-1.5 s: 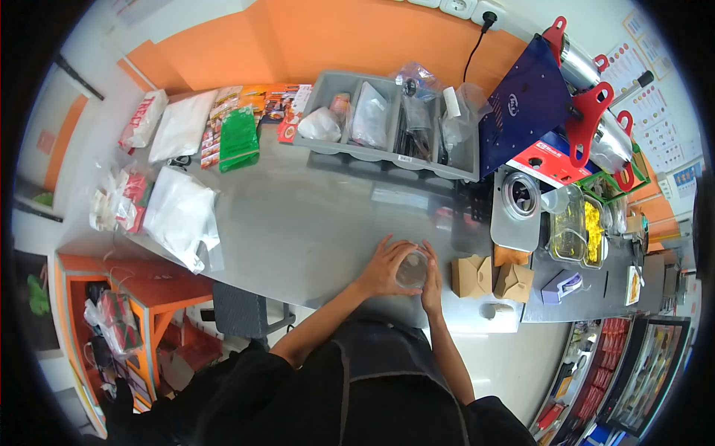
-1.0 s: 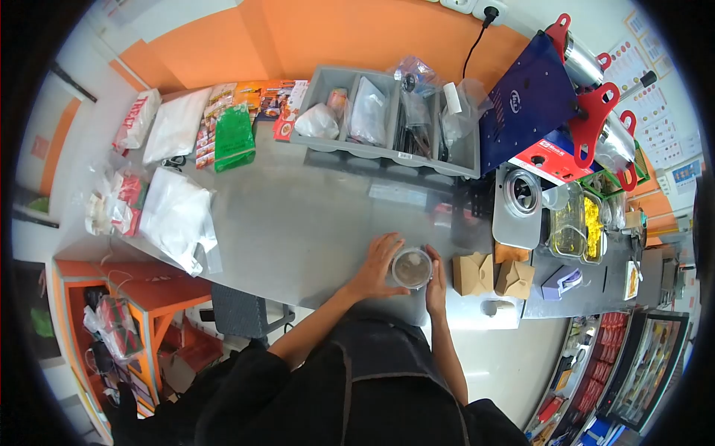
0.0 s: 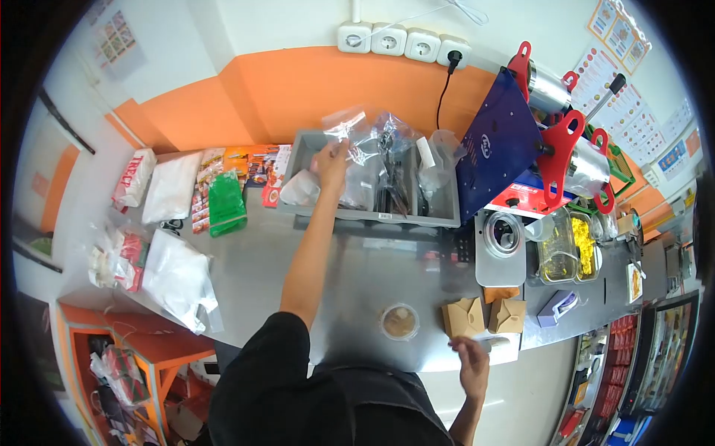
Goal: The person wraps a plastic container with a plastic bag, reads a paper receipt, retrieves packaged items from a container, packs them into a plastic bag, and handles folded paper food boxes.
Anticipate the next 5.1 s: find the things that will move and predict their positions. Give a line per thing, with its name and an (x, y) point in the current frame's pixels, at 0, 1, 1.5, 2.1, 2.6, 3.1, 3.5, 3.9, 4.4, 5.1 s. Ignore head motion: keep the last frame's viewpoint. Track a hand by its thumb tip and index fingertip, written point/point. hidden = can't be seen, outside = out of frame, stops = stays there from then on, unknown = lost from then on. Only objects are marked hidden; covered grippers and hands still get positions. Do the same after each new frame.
clear plastic bag: (351, 136) (270, 309) (289, 314) (301, 338) (294, 339) (292, 331) (289, 337) (290, 343) (288, 336) (293, 355)
left hand: (346, 142)/(345, 143) (257, 308)/(250, 297) (275, 343)/(278, 332) (283, 347)/(286, 342) (286, 344)/(284, 340) (279, 339)/(275, 331) (280, 339)/(279, 327) (275, 339)/(269, 324) (273, 338)/(269, 326) (280, 344)/(283, 337)
right hand: (459, 344)/(455, 337) (297, 330)/(296, 317) (277, 351)/(277, 346) (289, 350)/(291, 346) (295, 344)/(294, 334) (306, 327)/(305, 320) (300, 337)/(296, 329) (291, 345)/(286, 329) (296, 337)/(293, 328) (298, 342)/(291, 335)

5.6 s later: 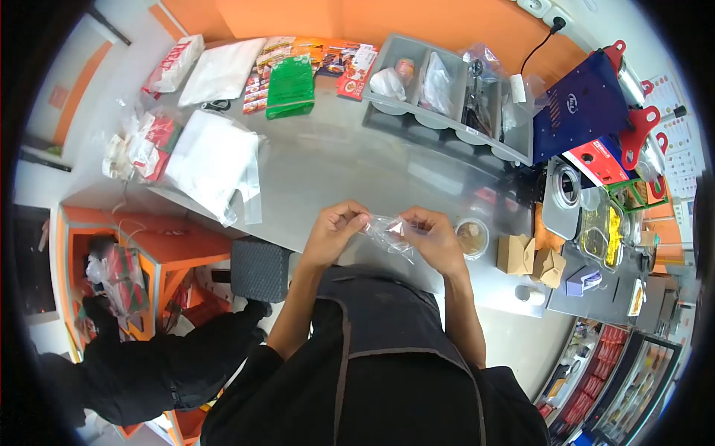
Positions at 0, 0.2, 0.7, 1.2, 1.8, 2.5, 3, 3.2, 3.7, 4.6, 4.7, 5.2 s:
clear plastic bag: (388, 235) (394, 241) (417, 244) (397, 227) (390, 225) (386, 225) (390, 216) (385, 212) (384, 215) (390, 221) (389, 225) (380, 225)
left hand: (364, 217)/(368, 218) (369, 223)/(383, 225) (346, 211)/(357, 220) (395, 242)/(384, 208) (370, 223)/(375, 209) (376, 216)/(372, 213) (373, 215)/(370, 208) (366, 209)/(363, 206) (370, 218)/(372, 214) (357, 219)/(361, 207) (361, 224)/(363, 210) (374, 225)/(380, 211)
right hand: (397, 228)/(390, 219) (398, 227)/(396, 222) (420, 233)/(415, 227) (403, 222)/(407, 219) (401, 228)/(403, 215) (396, 223)/(400, 218) (413, 220)/(413, 200) (410, 217)/(414, 201) (408, 213)/(411, 200) (417, 220)/(416, 205) (418, 218)/(417, 203) (402, 217)/(406, 204)

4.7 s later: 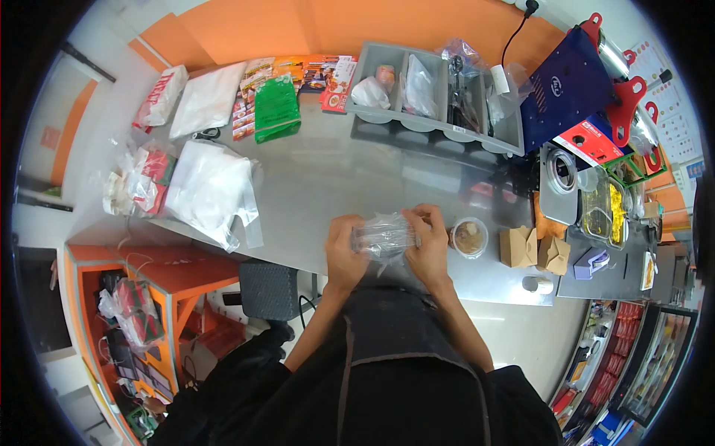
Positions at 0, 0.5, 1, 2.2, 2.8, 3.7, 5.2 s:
clear plastic bag: (384, 236) (375, 236) (384, 237) (363, 208) (363, 211) (354, 222) (367, 201)
left hand: (357, 238)/(357, 225) (370, 237)/(375, 223) (371, 248)/(380, 236) (368, 226)/(340, 189) (381, 207)/(335, 167) (314, 207)/(375, 195) (346, 226)/(356, 227)
right hand: (412, 225)/(408, 211) (397, 226)/(399, 213) (401, 232)/(406, 226) (398, 223)/(401, 208) (402, 212)/(400, 198) (399, 205)/(394, 196) (427, 199)/(414, 201)

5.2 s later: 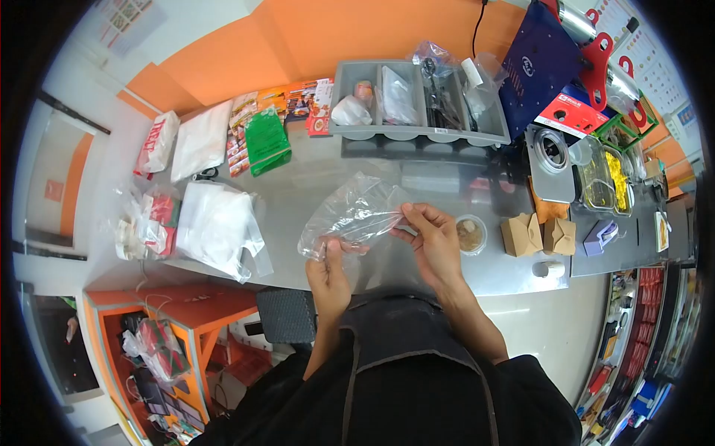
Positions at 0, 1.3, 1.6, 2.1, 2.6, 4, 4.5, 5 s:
clear plastic bag: (352, 216) (370, 203) (372, 209) (370, 214) (372, 205) (361, 206) (365, 220) (361, 226)
left hand: (336, 243)/(347, 243) (334, 223)/(343, 214) (335, 226)/(351, 211) (346, 232)/(359, 220) (341, 220)/(350, 207) (350, 224)/(359, 218) (351, 226)/(363, 223) (349, 226)/(358, 225)
right hand: (408, 205)/(396, 210) (402, 210)/(395, 208) (385, 222)/(392, 211) (387, 230)/(369, 233) (406, 206)/(386, 203) (379, 238)/(380, 222) (399, 223)/(393, 211) (384, 238)/(383, 234)

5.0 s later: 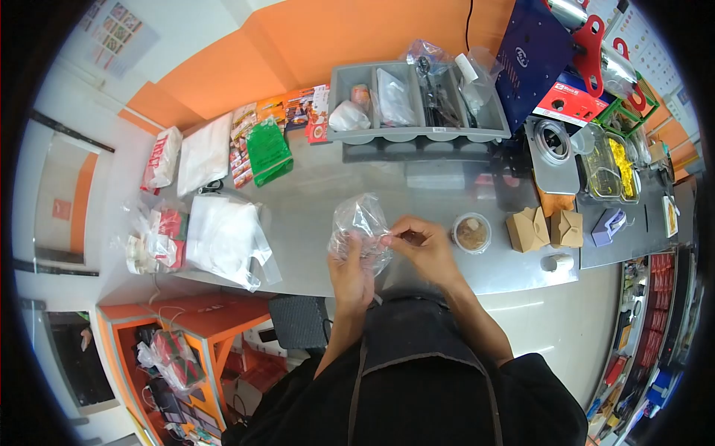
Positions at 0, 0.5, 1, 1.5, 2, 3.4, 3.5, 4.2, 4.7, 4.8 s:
clear lidded plastic cup of brown drink: (470, 233) (470, 233) (470, 233) (470, 233) (470, 233) (470, 233) (470, 233) (464, 232) (456, 240) (428, 245)
clear plastic bag: (360, 232) (371, 235) (376, 229) (372, 239) (389, 242) (391, 253) (391, 252) (400, 248) (415, 246) (409, 247)
left hand: (348, 232)/(357, 231) (345, 227)/(363, 224) (348, 227)/(368, 207) (371, 240)/(386, 237) (382, 265)/(377, 259) (383, 267)/(383, 237) (382, 266)/(382, 236) (391, 267)/(386, 230) (406, 266)/(405, 232) (408, 266)/(408, 230)
right hand: (384, 243)/(382, 239) (395, 228)/(398, 224) (383, 261)/(386, 224) (388, 249)/(382, 235) (403, 245)/(398, 232) (412, 251)/(402, 236) (412, 251)/(403, 236) (440, 252)/(446, 208) (457, 256)/(451, 210) (436, 260)/(420, 216)

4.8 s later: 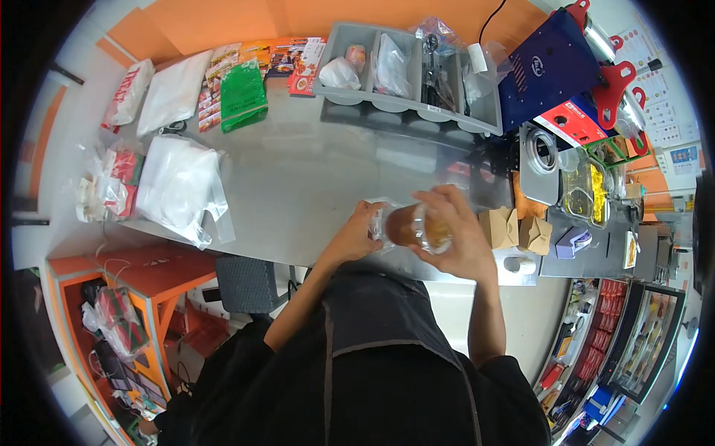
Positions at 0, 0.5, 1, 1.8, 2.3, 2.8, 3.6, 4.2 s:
clear lidded plastic cup of brown drink: (418, 227) (366, 224) stops
clear plastic bag: (382, 223) (354, 225) (366, 223) (371, 222) (361, 225) (357, 218) (381, 218) (378, 221)
left hand: (378, 244)/(384, 206) (353, 235)/(356, 206) (340, 219)/(345, 215) (351, 218)/(348, 213) (350, 214)/(353, 209) (376, 232)/(375, 215) (344, 221)/(347, 215) (341, 231)/(339, 212)
right hand: (420, 245)/(415, 195) (377, 241)/(354, 205) (388, 216)/(390, 196) (411, 222)/(404, 210) (421, 237)/(408, 218) (371, 245)/(362, 220) (361, 244)/(370, 199) (367, 242)/(375, 196)

